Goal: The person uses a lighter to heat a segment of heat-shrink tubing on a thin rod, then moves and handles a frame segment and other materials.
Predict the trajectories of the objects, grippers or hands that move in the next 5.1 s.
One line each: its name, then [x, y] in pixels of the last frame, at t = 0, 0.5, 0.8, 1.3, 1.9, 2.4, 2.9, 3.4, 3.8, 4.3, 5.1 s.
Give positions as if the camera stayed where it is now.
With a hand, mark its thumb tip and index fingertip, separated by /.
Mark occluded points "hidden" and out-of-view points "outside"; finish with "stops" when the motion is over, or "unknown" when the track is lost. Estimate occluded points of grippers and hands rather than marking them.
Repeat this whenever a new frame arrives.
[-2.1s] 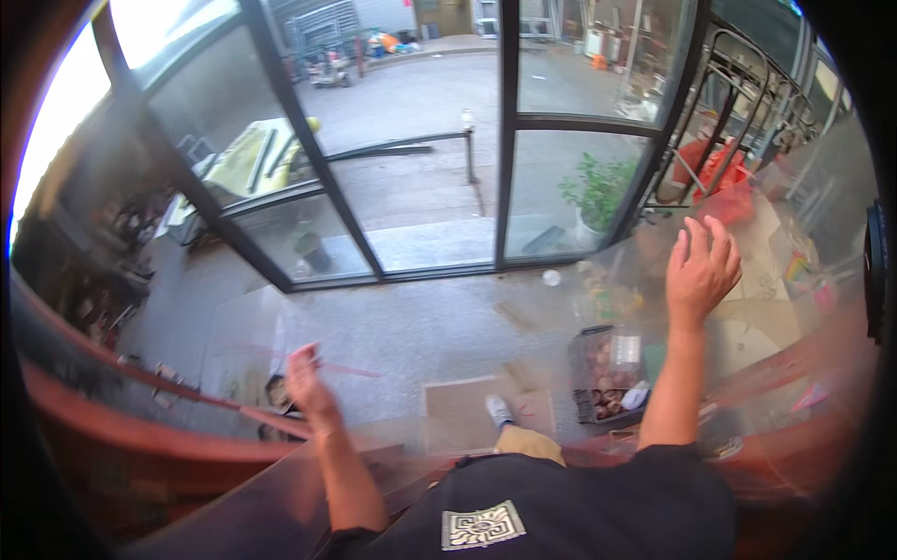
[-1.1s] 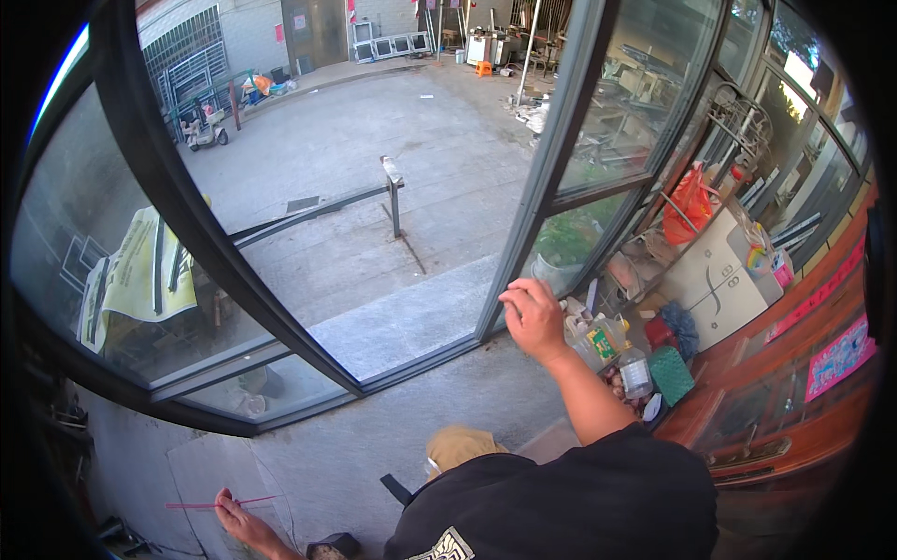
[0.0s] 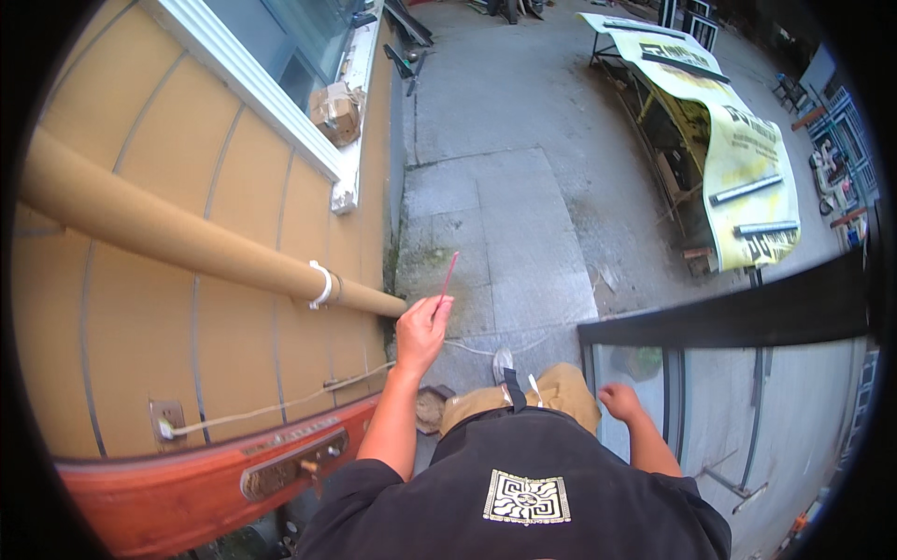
thin pink stick: [439, 304] [430, 220] [427, 226] [436, 109] [460, 93] [493, 17] [506, 2] outside [528, 1] outside outside
left hand: [447, 304]/[448, 301] [435, 220]/[433, 228] [432, 228]/[431, 238] [439, 111]/[439, 116] [467, 97]/[463, 99] [496, 18]/[495, 22] [505, 34]/[502, 37] outside [529, 1]/[530, 3] outside outside
right hand: [600, 396]/[603, 395] [594, 316]/[599, 321] [592, 172]/[592, 176] [575, 207]/[578, 216] [562, 60]/[564, 64] [579, 91]/[576, 92] [576, 0]/[578, 3] [580, 34]/[579, 35] [599, 23]/[599, 26] [603, 3]/[604, 4] outside

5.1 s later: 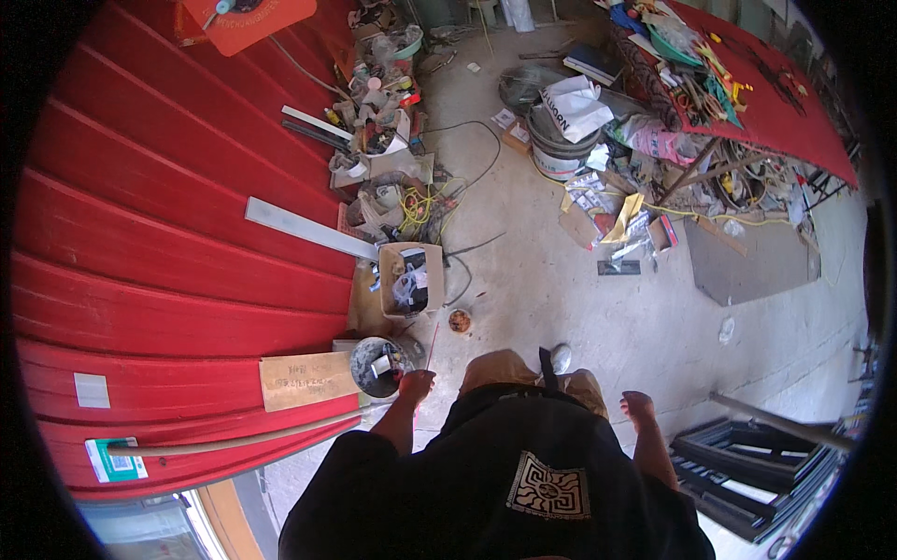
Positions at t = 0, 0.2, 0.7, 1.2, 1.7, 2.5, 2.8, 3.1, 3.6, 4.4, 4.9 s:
thin pink stick: [428, 361] [455, 359] [452, 305] [491, 197] [496, 226] [554, 147] [545, 145] [546, 180] [597, 197] [604, 178] [613, 179]
yellow and orange work glove: [697, 49] [697, 49] [697, 49] [697, 49] [697, 49] [697, 49] [697, 49] [717, 48] [754, 68] [765, 108] [765, 108]
yellow plastic tool: [737, 90] [737, 90] [737, 90] [737, 90] [737, 90] [737, 90] [737, 90] [737, 90] [737, 90] [747, 97] [762, 110]
left hand: [434, 373]/[436, 377] [462, 371]/[464, 374] [457, 275]/[467, 279] [497, 195]/[499, 200] [503, 214]/[504, 220] [560, 141]/[561, 150] [552, 145]/[551, 153] [554, 183]/[552, 188] [603, 197]/[600, 203] [610, 175]/[606, 182] [618, 177]/[615, 185]
right hand: [624, 394]/[620, 395] [653, 361]/[649, 367] [642, 334]/[641, 336] [653, 271]/[651, 281] [699, 150]/[701, 151] [723, 96]/[728, 87] [730, 91]/[734, 78] [719, 90]/[720, 78] [758, 86]/[763, 86] [747, 101]/[750, 100] [728, 97]/[732, 86]

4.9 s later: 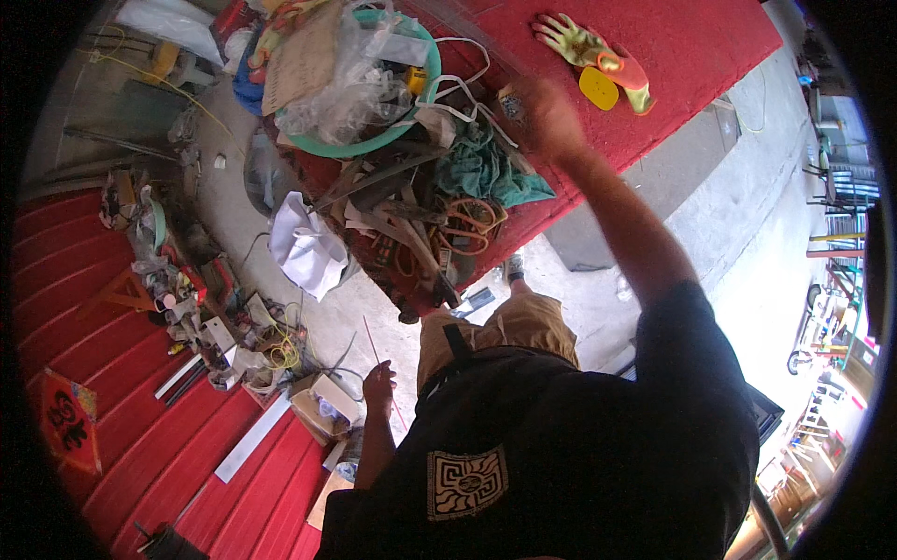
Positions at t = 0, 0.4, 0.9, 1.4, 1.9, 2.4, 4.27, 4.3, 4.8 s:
thin pink stick: [383, 370] [381, 364] [382, 364] [363, 358] [272, 317] [240, 240] [374, 312] [374, 312] [382, 317]
teal cloth rag: [484, 169] [496, 168] [537, 57] [538, 45] stops
blue lighter: hidden hidden [489, 164] [501, 166] [517, 170] [557, 208] [562, 258] stops
left hand: [386, 366]/[390, 363] [386, 360]/[390, 356] [385, 360]/[390, 357] [368, 358]/[372, 353] [259, 304]/[264, 283] [169, 237]/[175, 200] [385, 321]/[395, 279] [384, 322]/[394, 280] [388, 331]/[398, 288]
right hand: [504, 122]/[510, 83] [476, 169]/[465, 139] [556, 11]/outside [493, 177]/[478, 162] [510, 172]/[497, 169] [545, 210]/[520, 207] [541, 267]/[547, 233] stops

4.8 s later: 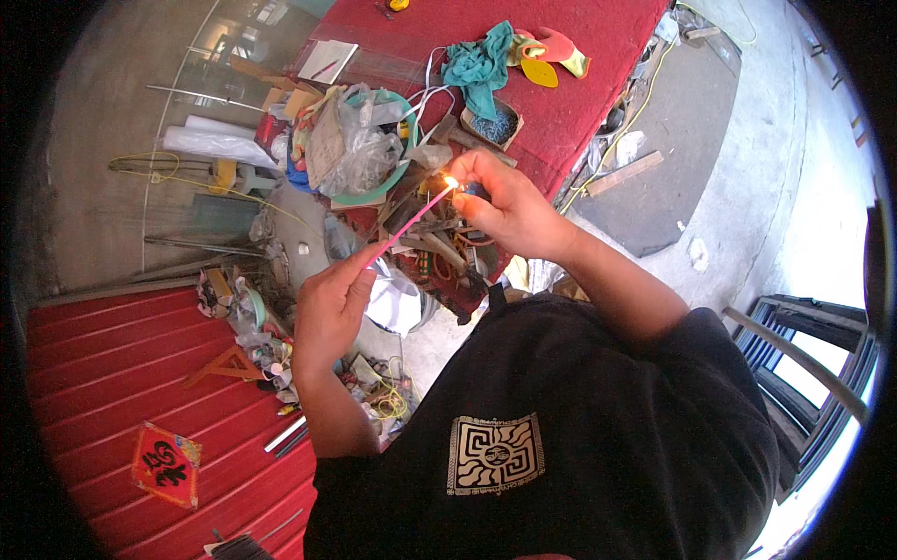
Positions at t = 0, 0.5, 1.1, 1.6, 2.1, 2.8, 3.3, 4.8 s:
thin pink stick: [369, 265] [368, 264] [371, 260] [373, 260] [376, 258] [374, 255] stops
blue lighter: [474, 190] [475, 191] [479, 191] [482, 190] [486, 188] [489, 188] stops
left hand: [372, 272]/[378, 246] [373, 269]/[374, 242] [377, 267]/[378, 240] [378, 268]/[381, 239] [381, 268]/[385, 242] [378, 265]/[382, 237] [376, 265]/[382, 236] [377, 259]/[385, 229]
right hand: [457, 203]/[459, 182] [459, 203]/[461, 182] [462, 201]/[463, 185] [469, 199]/[467, 180] [472, 200]/[472, 178] [471, 199]/[466, 172] [474, 198]/[466, 179] [478, 197]/[479, 179]

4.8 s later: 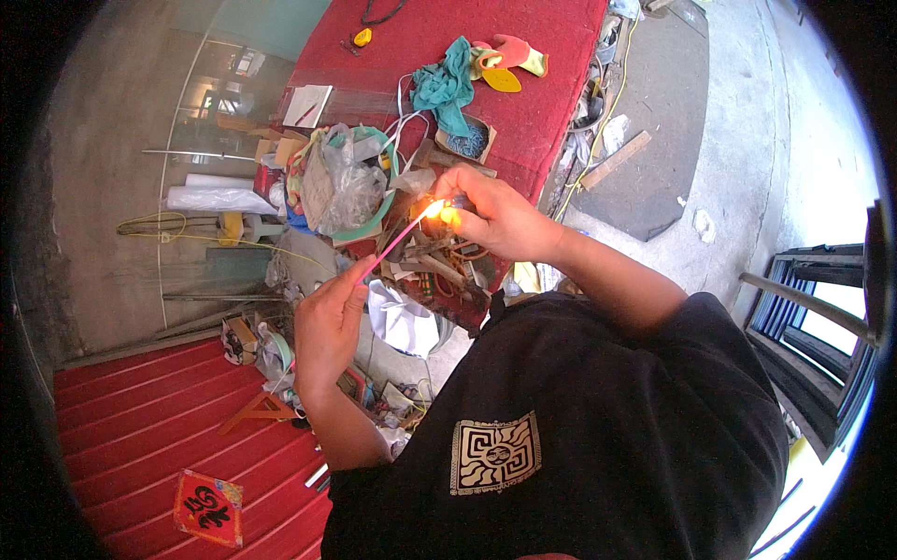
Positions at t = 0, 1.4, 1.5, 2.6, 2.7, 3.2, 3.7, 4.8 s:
blue lighter: [460, 204] [463, 209] [464, 209] [471, 222] [471, 223] [477, 226] [479, 219] [474, 205]
right hand: [445, 215]/[445, 199] [447, 218]/[446, 200] [448, 217]/[449, 200] [477, 236]/[473, 213] [478, 235]/[475, 214] [488, 236]/[481, 214] [475, 234]/[480, 216] [468, 215]/[468, 195]

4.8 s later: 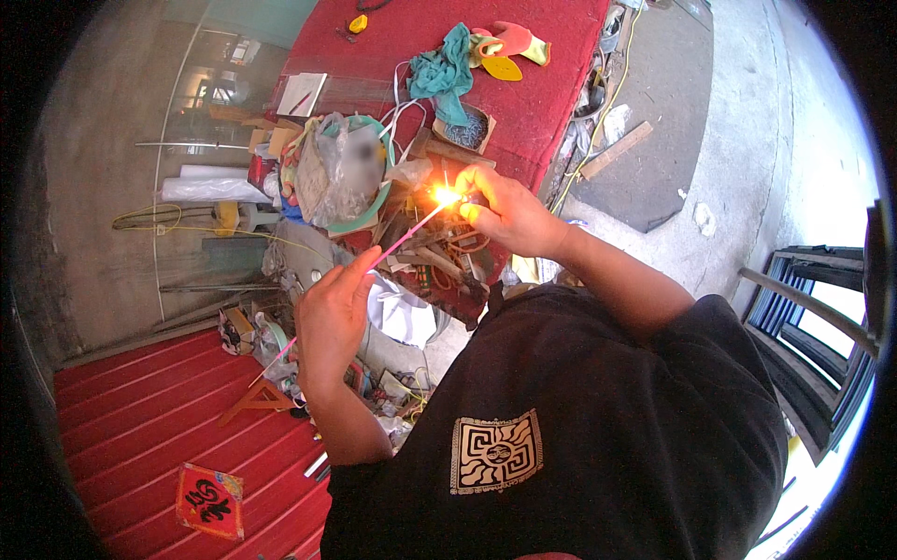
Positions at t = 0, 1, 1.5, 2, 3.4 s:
thin pink stick: [357, 277] [354, 281] [352, 284] [389, 262] [716, 200]
blue lighter: [474, 200] [497, 204] [464, 184] stops
left hand: [369, 278]/[372, 251] [363, 281]/[365, 255] [363, 281]/[366, 257] [399, 257]/[400, 235] [727, 206]/[719, 197]
right hand: [467, 210]/[467, 189] [499, 212]/[503, 200] [489, 189]/[488, 169] [599, 199]/[598, 192] [703, 283]/[681, 264]

